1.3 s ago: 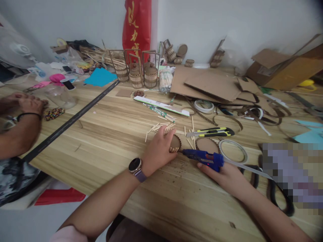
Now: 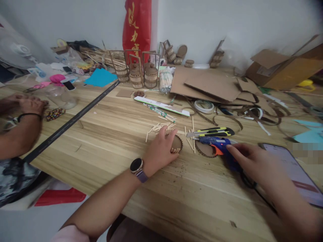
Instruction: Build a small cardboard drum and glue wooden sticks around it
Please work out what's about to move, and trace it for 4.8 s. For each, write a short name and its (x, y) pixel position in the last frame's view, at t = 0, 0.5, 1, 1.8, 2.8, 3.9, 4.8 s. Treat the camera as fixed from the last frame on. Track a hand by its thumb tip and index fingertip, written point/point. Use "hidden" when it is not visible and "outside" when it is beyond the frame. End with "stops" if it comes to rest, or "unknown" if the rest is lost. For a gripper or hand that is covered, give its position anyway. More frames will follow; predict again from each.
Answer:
blue hot glue gun: (221, 146) (222, 146) (222, 146) (222, 146) (222, 146) (221, 145) (226, 150)
short wooden stick: (190, 144) (188, 155) (185, 166) (185, 154) (182, 151) hidden hidden
right hand: (226, 145)/(225, 151) (192, 148)/(194, 153) (193, 164)/(189, 168) (185, 154)/(183, 157) (183, 151)/(179, 155) (218, 151)/(225, 156) (213, 158)/(209, 160)

